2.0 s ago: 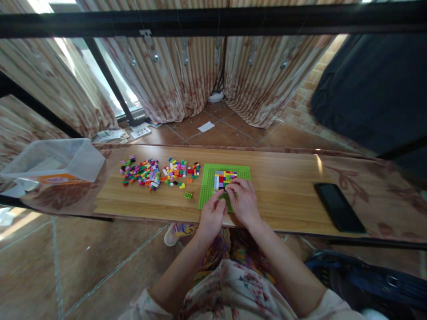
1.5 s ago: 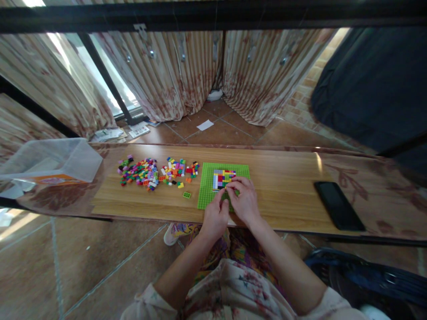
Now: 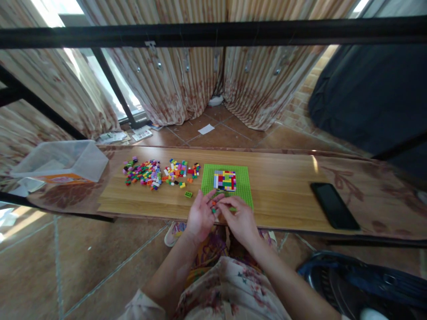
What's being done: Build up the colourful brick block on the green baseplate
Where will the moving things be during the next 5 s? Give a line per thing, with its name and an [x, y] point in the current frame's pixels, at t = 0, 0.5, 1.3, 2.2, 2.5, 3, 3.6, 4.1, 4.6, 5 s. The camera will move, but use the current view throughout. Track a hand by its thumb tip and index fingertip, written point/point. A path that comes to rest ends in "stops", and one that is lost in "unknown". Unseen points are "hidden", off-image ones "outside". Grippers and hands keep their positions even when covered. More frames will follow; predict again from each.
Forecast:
left hand: [201, 190]/[216, 190] [206, 193]/[219, 193] [206, 192]/[220, 192] [224, 200]/[225, 201] [226, 201]/[227, 206] [227, 200]/[226, 202] [223, 198]/[223, 191] [226, 199]/[226, 192] stops
right hand: [221, 204]/[218, 205] [217, 212]/[213, 215] [219, 209]/[214, 209] [226, 201]/[222, 202] [225, 205]/[220, 197] [226, 200]/[222, 203] [225, 187]/[222, 189] [226, 187]/[222, 188] [228, 191]/[221, 188] [228, 192]/[221, 188]

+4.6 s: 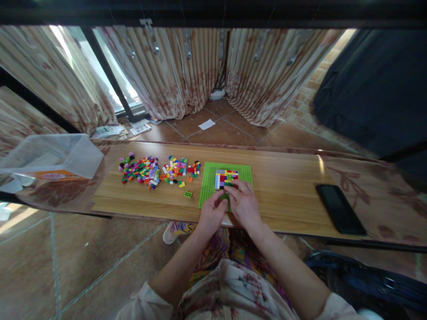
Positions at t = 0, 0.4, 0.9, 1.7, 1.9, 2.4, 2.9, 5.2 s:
left hand: [228, 201]/[229, 192] [231, 202]/[231, 193] [175, 190]/[170, 186] [178, 180]/[176, 173] [183, 186]/[180, 176] [188, 196]/[193, 191] [184, 191]/[189, 186] unknown
right hand: [230, 192]/[222, 188] [230, 193]/[222, 189] [253, 203]/[245, 198] [252, 204]/[247, 199] [252, 205]/[248, 199] [252, 204]/[248, 199] [252, 203]/[246, 198] [258, 204]/[253, 200]

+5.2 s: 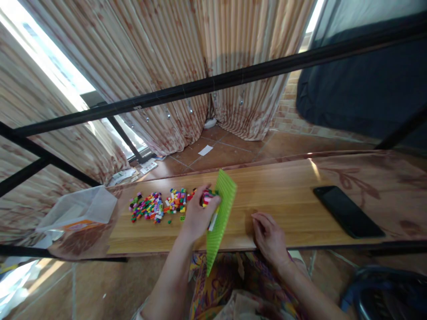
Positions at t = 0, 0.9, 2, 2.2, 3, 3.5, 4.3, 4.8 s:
right hand: [256, 221]/[252, 217] [264, 202]/[250, 192] [242, 198]/[234, 187] [242, 199]/[235, 188] [240, 199]/[234, 189] [256, 186]/[241, 181] [237, 196]/[234, 192] [257, 204]/[256, 201]

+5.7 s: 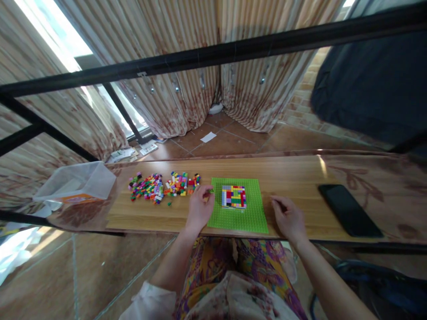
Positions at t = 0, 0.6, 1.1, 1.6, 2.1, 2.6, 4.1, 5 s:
lime green brick: [210, 191] hidden hidden [225, 186] [225, 185] [225, 186] hidden hidden
left hand: [211, 195]/[215, 190] [219, 188]/[233, 181] [221, 190]/[231, 176] [225, 189]/[229, 179] [224, 189]/[229, 180] [223, 189]/[228, 186] [227, 212]/[223, 195] [192, 183]/[192, 181]

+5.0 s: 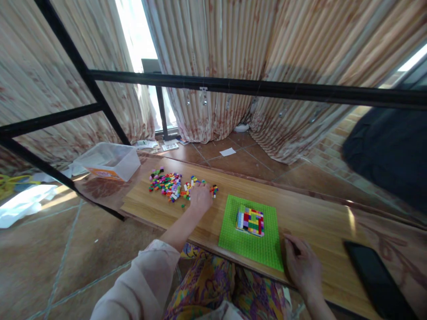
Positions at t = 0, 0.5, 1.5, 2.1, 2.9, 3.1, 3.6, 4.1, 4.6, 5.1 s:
red brick: hidden hidden [243, 198] [250, 207] stops
left hand: [211, 192]/[210, 190] [206, 194]/[209, 191] [244, 200]/[246, 202] [248, 209]/[251, 209] [248, 209]/[252, 204] [250, 204]/[251, 210] [250, 205]/[249, 210] [249, 205]/[250, 208] [250, 205]/[250, 209] [211, 208]/[214, 202]

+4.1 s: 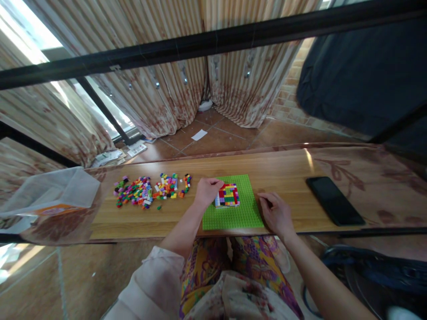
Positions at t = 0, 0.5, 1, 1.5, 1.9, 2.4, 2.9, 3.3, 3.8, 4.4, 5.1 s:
orange brick: hidden hidden hidden hidden hidden hidden [167, 196] [196, 198] [225, 184] [231, 187] [231, 186]
left hand: [222, 184]/[224, 186] [222, 184]/[224, 187] [185, 201]/[187, 194] [172, 207]/[171, 198] [146, 203]/[141, 197] [141, 202]/[141, 198] [166, 199]/[166, 191] [194, 201]/[194, 193] [225, 188]/[229, 183] [227, 188]/[231, 187] [226, 185]/[230, 186]

